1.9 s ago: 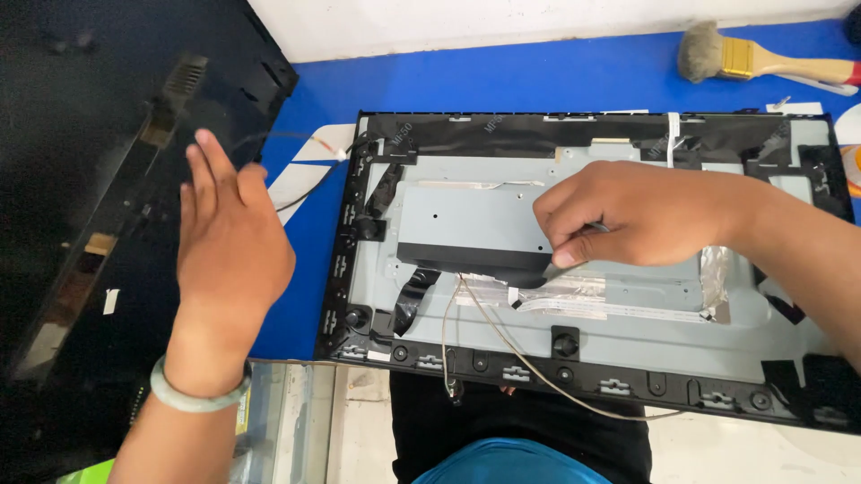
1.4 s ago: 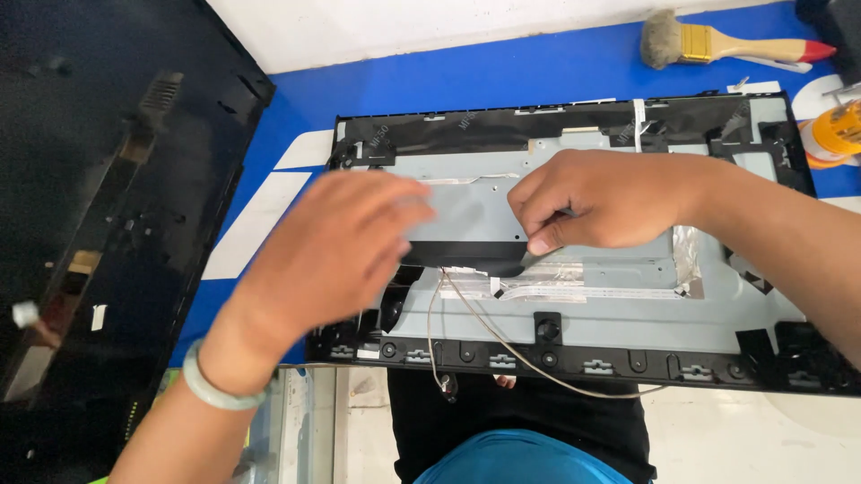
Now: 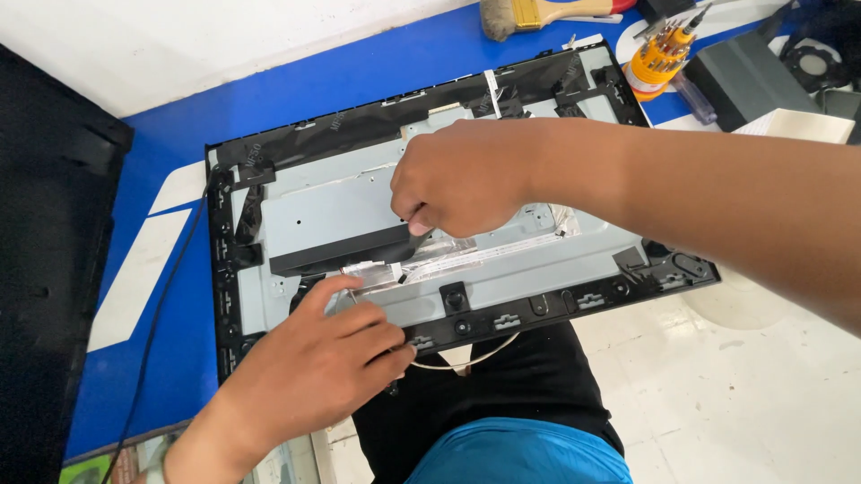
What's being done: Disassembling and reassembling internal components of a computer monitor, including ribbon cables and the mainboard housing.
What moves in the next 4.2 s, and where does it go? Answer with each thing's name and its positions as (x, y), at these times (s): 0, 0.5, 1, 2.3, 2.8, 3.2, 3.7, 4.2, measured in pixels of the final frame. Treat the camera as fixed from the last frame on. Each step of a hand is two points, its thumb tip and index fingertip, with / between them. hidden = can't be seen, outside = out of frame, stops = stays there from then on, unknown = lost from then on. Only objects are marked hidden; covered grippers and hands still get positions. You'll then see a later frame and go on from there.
opened monitor panel with black frame: (444, 210) (446, 217) (447, 218) (467, 183) stops
gray metal mainboard housing with black strip: (397, 210) (397, 195) (397, 195) (397, 195) (389, 181) (386, 176) (394, 172) (403, 168)
thin gray wires with connectors: (424, 367) (424, 367) (426, 414) (365, 328) stops
left hand: (397, 352)/(406, 354) (414, 354)/(413, 367) (436, 433)/(407, 411) (322, 276)/(322, 211) (332, 245)/(351, 163) (358, 262)/(354, 152) (369, 210)/(377, 181) (371, 209)/(371, 202)
right hand: (416, 220)/(456, 226) (491, 300)/(478, 267) (583, 276)/(577, 278) (583, 297)/(572, 268) (404, 229)/(349, 197) (401, 216)/(364, 199) (442, 233)/(402, 208) (443, 202)/(409, 201)

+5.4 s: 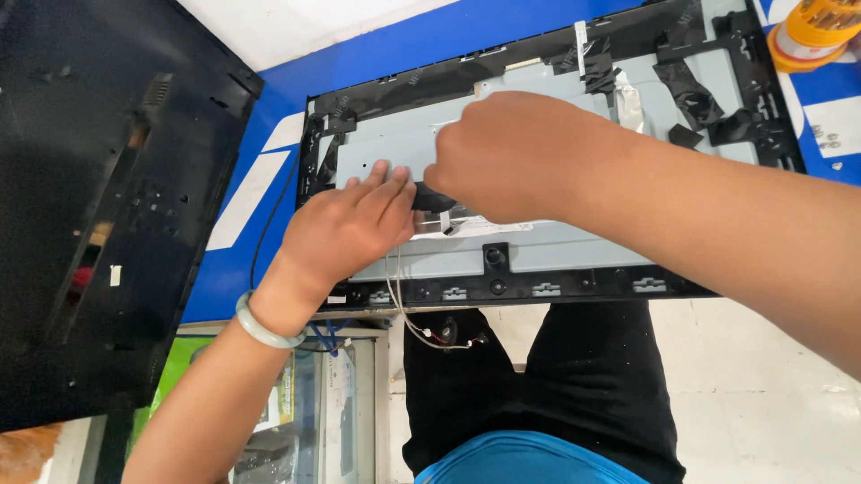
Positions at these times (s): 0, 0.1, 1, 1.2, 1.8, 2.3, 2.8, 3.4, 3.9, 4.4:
left hand: (416, 208)/(407, 186) (415, 208)/(405, 187) (407, 209)/(403, 194) (376, 224)/(382, 207) (393, 245)/(408, 234) (381, 243)/(379, 249) (388, 237)/(394, 232) (386, 223)/(382, 197) (388, 222)/(372, 182) (391, 222)/(388, 196)
right hand: (494, 165)/(493, 181) (486, 163)/(493, 181) (452, 185)/(470, 202) (444, 186)/(468, 210) (410, 204)/(415, 191) (395, 214)/(415, 221) (386, 197)/(404, 205) (423, 198)/(431, 209) (432, 195)/(432, 198) (425, 196)/(428, 200)

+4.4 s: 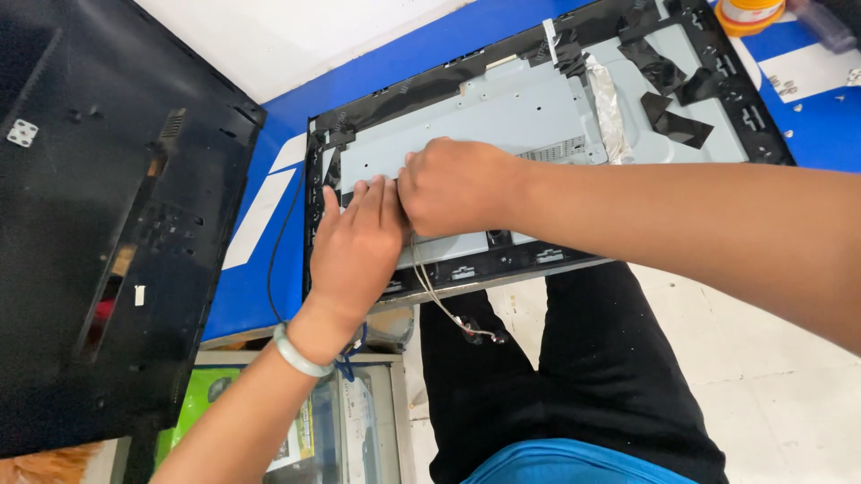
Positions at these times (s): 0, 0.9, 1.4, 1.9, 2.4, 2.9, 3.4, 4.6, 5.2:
gray metal mainboard housing with black strip: (468, 142) (470, 135) (466, 141) (463, 141) (451, 139) (454, 139) (462, 138) stops
thin gray wires with connectors: (426, 285) (426, 285) (426, 285) (426, 285) (425, 270) (411, 247) (416, 242) (418, 243) (409, 248)
left hand: (399, 212)/(393, 186) (391, 210)/(395, 200) (400, 204)/(385, 194) (381, 189)/(383, 199) (375, 182)/(378, 202) (391, 196)/(385, 214) (402, 200)/(394, 201) (386, 196)/(389, 220) (390, 222)/(397, 213)
right hand: (428, 182)/(431, 185) (438, 178)/(428, 175) (428, 180)/(438, 188) (427, 175)/(429, 178) (439, 229)/(431, 221) (408, 254)/(424, 239) (426, 248)/(441, 274) (432, 255)/(439, 277) (417, 257)/(426, 280)

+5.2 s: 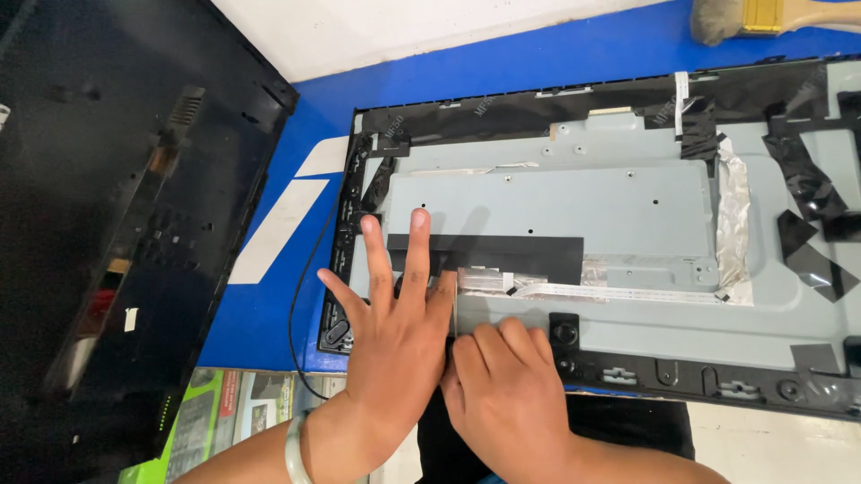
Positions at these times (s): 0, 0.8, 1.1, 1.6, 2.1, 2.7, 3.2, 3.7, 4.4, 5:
gray metal mainboard housing with black strip: (549, 219) (552, 224) (551, 218) (541, 222) (529, 222) (525, 223) (509, 227) (527, 219) (539, 216) (538, 217)
thin gray wires with connectors: (455, 323) (465, 374) (462, 370) (450, 374) (438, 385) (440, 378) (430, 375) (442, 366) stops
left hand: (438, 289)/(447, 278) (433, 274)/(447, 281) (440, 283)/(458, 268) (446, 281)/(442, 282) (413, 284)/(417, 285) (441, 293)/(432, 300) (440, 296)/(428, 304) (436, 291)/(421, 305) (448, 294)/(438, 301) (430, 288)/(435, 313)
right hand: (466, 346)/(472, 378) (534, 295)/(509, 293) (519, 287)/(482, 267) (457, 274)/(466, 291) (447, 280)/(430, 276) (451, 295)/(443, 262) (441, 295)/(443, 256) (467, 283)/(478, 270) (477, 260)/(493, 279) (474, 270)/(492, 302)

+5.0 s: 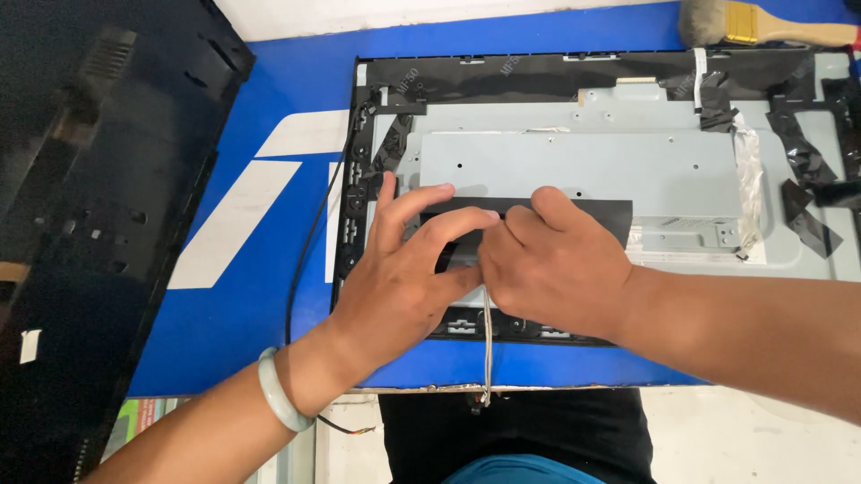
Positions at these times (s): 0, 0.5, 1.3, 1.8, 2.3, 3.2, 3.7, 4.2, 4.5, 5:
thin gray wires with connectors: (488, 336) (496, 335) (497, 331) (494, 330) (489, 324) (489, 321) (489, 329) (489, 319) stops
left hand: (468, 256)/(478, 282) (468, 259)/(497, 275) (474, 264)/(493, 278) (481, 265)/(495, 285) (484, 275)/(482, 284) (478, 268)/(502, 282) (477, 263)/(506, 278) (449, 246)/(479, 254) (470, 242)/(473, 240) (481, 255)/(472, 254)
right hand: (512, 236)/(527, 270) (513, 221)/(525, 260) (499, 230)/(523, 265) (496, 236)/(523, 269) (518, 235)/(552, 271) (515, 222)/(483, 192) (529, 198)/(496, 190) (545, 199)/(546, 212) (514, 235)/(528, 217) (511, 231)/(529, 219)

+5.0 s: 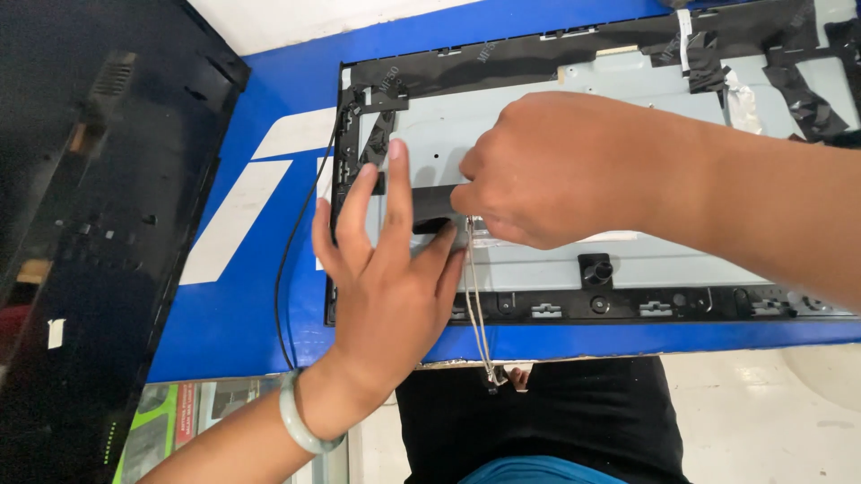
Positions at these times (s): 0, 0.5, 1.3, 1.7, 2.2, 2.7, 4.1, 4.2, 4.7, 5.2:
left hand: (457, 237)/(449, 238) (444, 211)/(440, 204) (440, 216)/(442, 206) (438, 236)/(441, 183) (451, 191)/(464, 179) (439, 191)/(452, 184) (448, 194)/(439, 190) (450, 193)/(440, 195) (459, 201)/(448, 206) (484, 211)/(460, 241)
right hand: (491, 213)/(509, 200) (494, 203)/(515, 199) (567, 186)/(530, 178) (583, 184)/(540, 174) (575, 171)/(565, 185) (604, 239)/(549, 155) (613, 210)/(583, 170) (606, 198)/(587, 167) (609, 198)/(597, 192) (608, 149)/(625, 156)

